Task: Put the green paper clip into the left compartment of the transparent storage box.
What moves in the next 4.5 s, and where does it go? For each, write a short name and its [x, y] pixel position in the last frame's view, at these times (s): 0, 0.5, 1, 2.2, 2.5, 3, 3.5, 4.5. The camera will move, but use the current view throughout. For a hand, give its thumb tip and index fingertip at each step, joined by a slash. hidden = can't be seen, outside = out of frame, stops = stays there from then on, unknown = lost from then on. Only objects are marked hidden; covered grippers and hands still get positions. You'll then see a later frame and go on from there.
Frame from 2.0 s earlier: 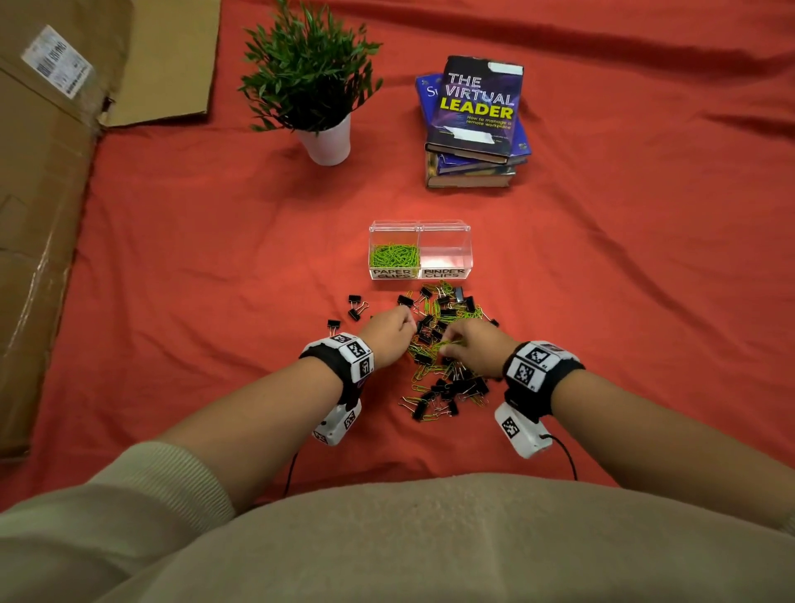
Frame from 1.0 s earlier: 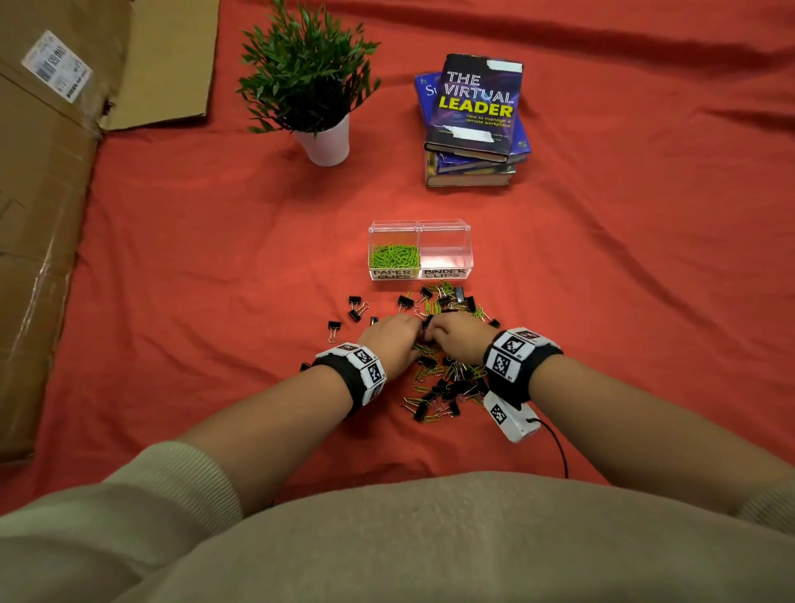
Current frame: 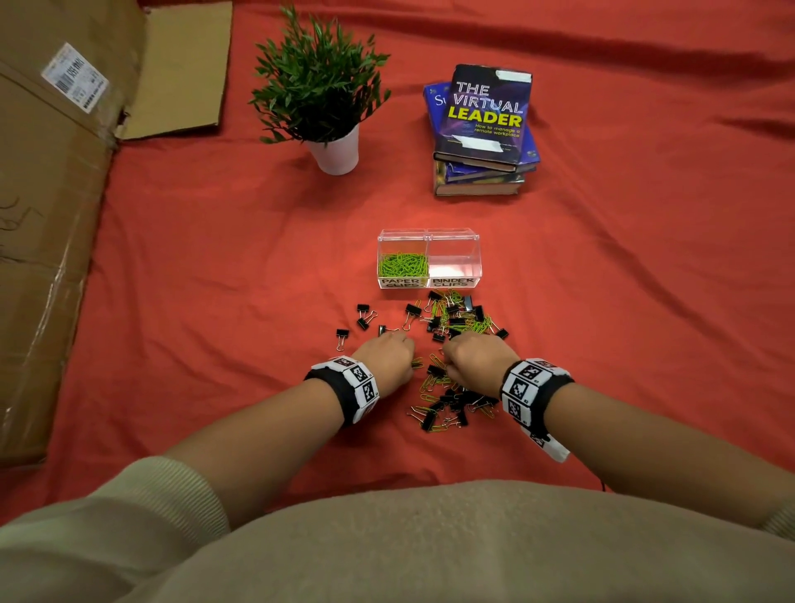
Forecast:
bunch of green paper clips: hidden [448, 326] [427, 231] hidden hidden hidden hidden hidden
left hand: [409, 357]/[407, 347] [403, 253]/[402, 249] [404, 306]/[409, 298] [408, 315]/[415, 305] [423, 300]/[427, 311] [422, 333]/[436, 324] [455, 338]/[453, 328] [446, 353]/[447, 342]
right hand: [449, 362]/[450, 357] [442, 324]/[444, 341] [418, 238]/[417, 245] [473, 336]/[478, 328] [480, 332]/[487, 333] [502, 330]/[507, 327] [483, 343]/[470, 330] [480, 325]/[482, 331]

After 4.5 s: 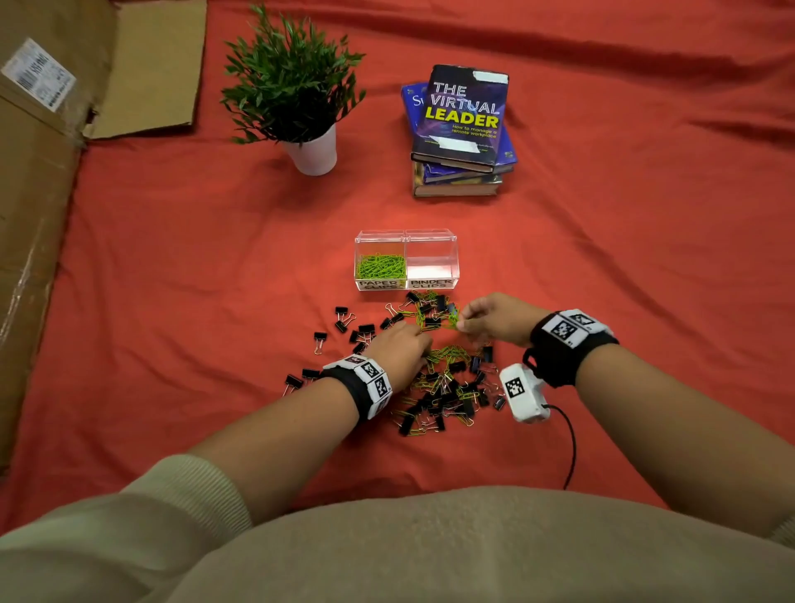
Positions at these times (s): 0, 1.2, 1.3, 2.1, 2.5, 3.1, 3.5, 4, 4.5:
left hand: [424, 355]/[426, 343] [371, 253]/[371, 248] [376, 255]/[380, 247] [392, 323]/[402, 307] [406, 324]/[421, 298] [413, 323]/[426, 315] [415, 325]/[415, 324] [417, 332]/[422, 314] [389, 322]/[398, 315]
right hand: [457, 326]/[460, 332] [438, 303]/[424, 303] [446, 327]/[427, 304] [450, 308]/[446, 289] [437, 332]/[433, 304] [454, 331]/[454, 310] [437, 333]/[434, 327] [449, 321]/[445, 321] [422, 324]/[421, 309]

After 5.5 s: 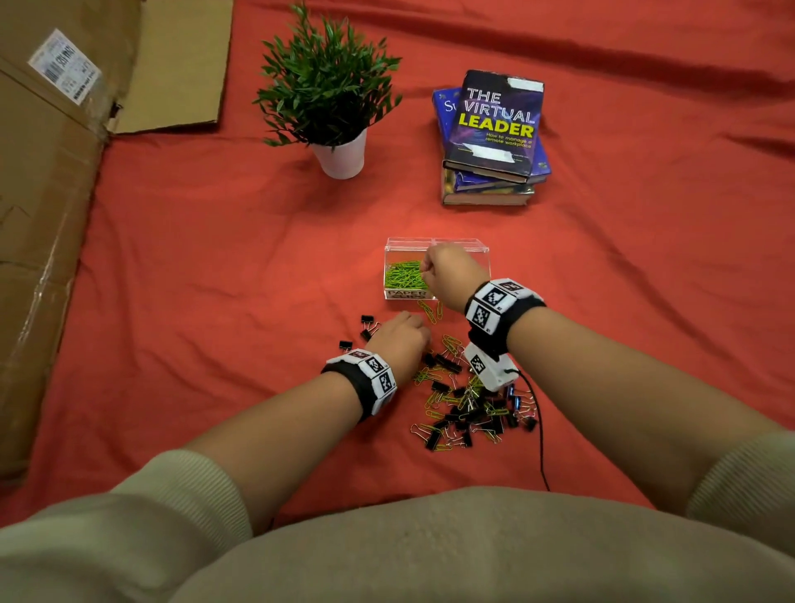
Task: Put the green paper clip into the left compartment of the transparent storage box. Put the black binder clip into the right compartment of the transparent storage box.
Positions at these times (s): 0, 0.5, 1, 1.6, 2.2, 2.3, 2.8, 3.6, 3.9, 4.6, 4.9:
bunch of green paper clips: hidden hidden hidden [425, 374] [425, 374] [425, 374] [425, 374] [429, 374] [420, 344] [399, 275] hidden
left hand: [417, 342]/[427, 339] [418, 334]/[420, 322] [427, 329]/[436, 324] [424, 327]/[431, 318] [418, 340]/[410, 347] [415, 356]/[410, 353] [408, 352]/[406, 349] [427, 375]/[415, 355] [415, 367]/[414, 356] [401, 329]/[400, 344] [393, 279]/[396, 287]
right hand: [430, 270]/[427, 272] [448, 332]/[445, 319] [452, 346]/[457, 330] [457, 341]/[454, 344] [447, 341]/[457, 344] [447, 343]/[459, 347] [440, 331]/[438, 339] [435, 374]/[441, 359] [439, 375]/[443, 365] [414, 274]/[401, 269] [440, 290]/[432, 289]

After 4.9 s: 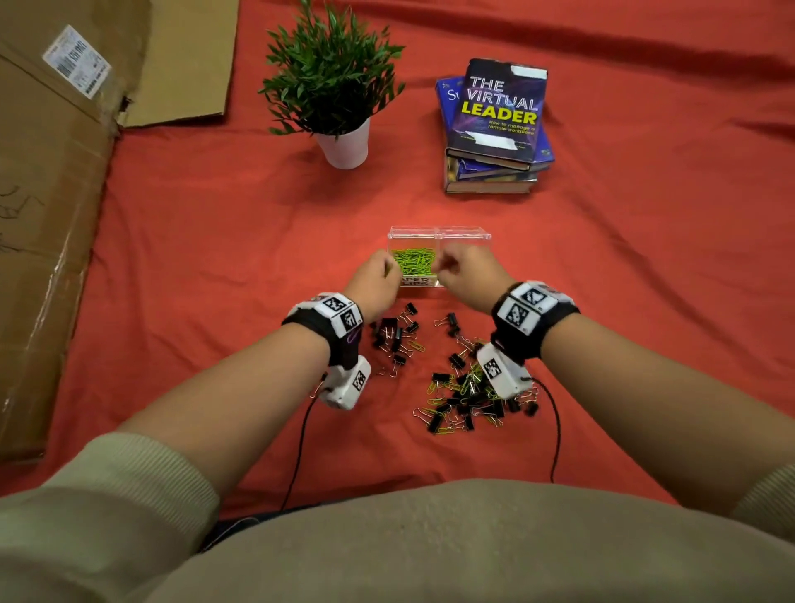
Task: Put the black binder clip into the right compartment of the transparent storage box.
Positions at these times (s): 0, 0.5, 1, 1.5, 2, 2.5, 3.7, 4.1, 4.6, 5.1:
bunch of green paper clips: hidden hidden hidden hidden hidden [517, 337] [482, 327] hidden hidden hidden
left hand: [396, 265]/[399, 273] [417, 256]/[434, 238] [418, 346]/[415, 333] [434, 339]/[438, 337] [459, 382]/[453, 364] [427, 348]/[424, 342] [415, 323]/[409, 330] [413, 343]/[409, 332] [406, 335]/[404, 324] [474, 355]/[483, 344]
right hand: [442, 275]/[434, 275] [479, 332]/[471, 329] [463, 358]/[463, 351] [526, 315]/[516, 325] [499, 340]/[499, 339] [518, 321]/[506, 329] [470, 318]/[467, 324] [434, 340]/[441, 347] [466, 309]/[467, 322] [504, 338]/[501, 342]

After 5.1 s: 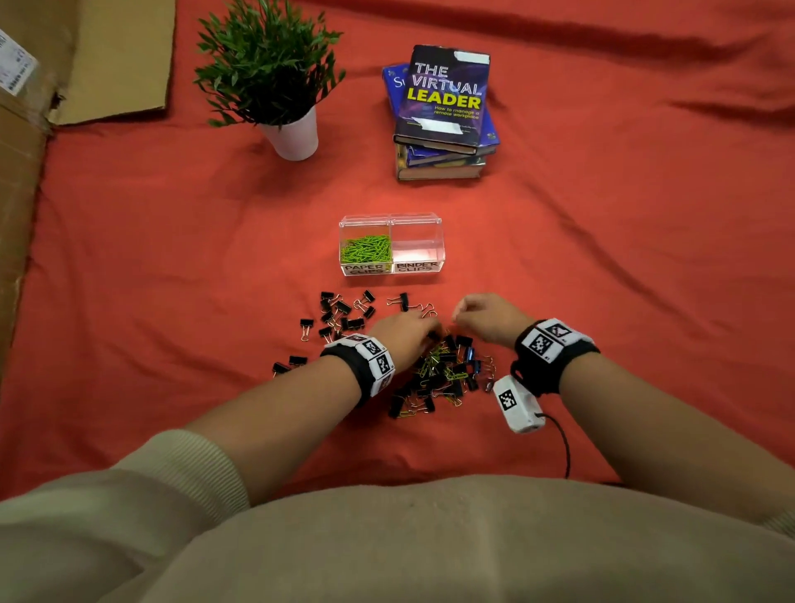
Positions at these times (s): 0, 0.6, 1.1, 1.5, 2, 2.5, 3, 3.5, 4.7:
black binder clip: hidden hidden hidden hidden [464, 342] [447, 307] hidden hidden [470, 305]
left hand: [430, 337]/[440, 326] [420, 347]/[415, 336] [414, 333]/[414, 323] [411, 333]/[412, 325] [411, 343]/[406, 335] [404, 321]/[408, 320] [433, 317]/[420, 341] [439, 356]/[433, 347] [439, 354]/[438, 345]
right hand: [458, 319]/[455, 322] [433, 301]/[438, 312] [441, 321]/[444, 316] [438, 325]/[449, 331] [463, 321]/[467, 330] [455, 306]/[458, 299] [445, 325]/[444, 314] [464, 316]/[457, 307] [463, 321]/[462, 330]

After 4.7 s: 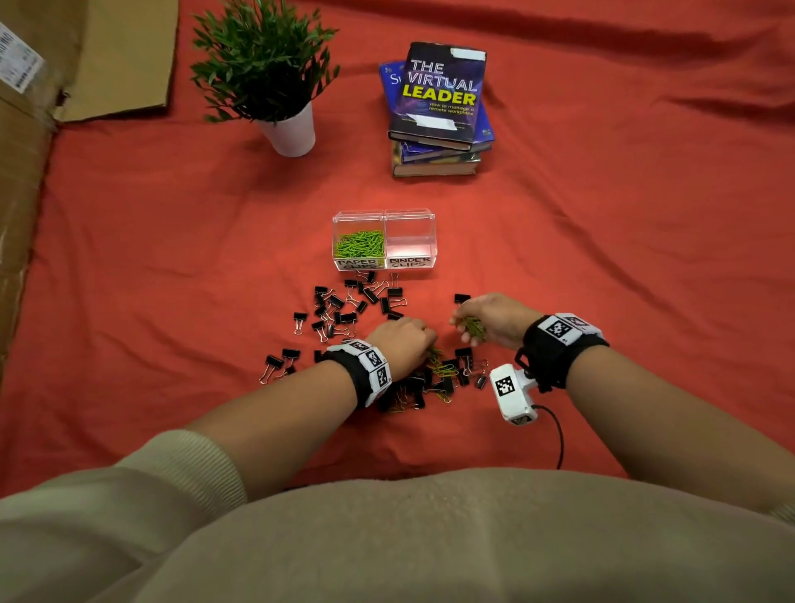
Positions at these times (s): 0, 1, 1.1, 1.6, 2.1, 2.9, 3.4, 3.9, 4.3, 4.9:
bunch of green paper clips: [472, 327] [425, 331] [420, 308] [372, 231] [361, 240] hidden hidden hidden hidden hidden
left hand: [430, 348]/[429, 340] [365, 233]/[360, 243] [361, 227]/[354, 237] [348, 240]/[356, 229] [380, 344]/[395, 335] [383, 332]/[384, 321] [395, 345]/[395, 328] [384, 337]/[382, 338] [379, 347]/[380, 340] [383, 359]/[390, 345]
right hand: [453, 316]/[451, 325] [424, 330]/[430, 337] [418, 309]/[423, 320] [379, 229]/[382, 236] [366, 243]/[353, 240] [441, 333]/[440, 319] [449, 339]/[448, 320] [441, 349]/[439, 343] [428, 356]/[436, 337] [425, 362]/[426, 352]

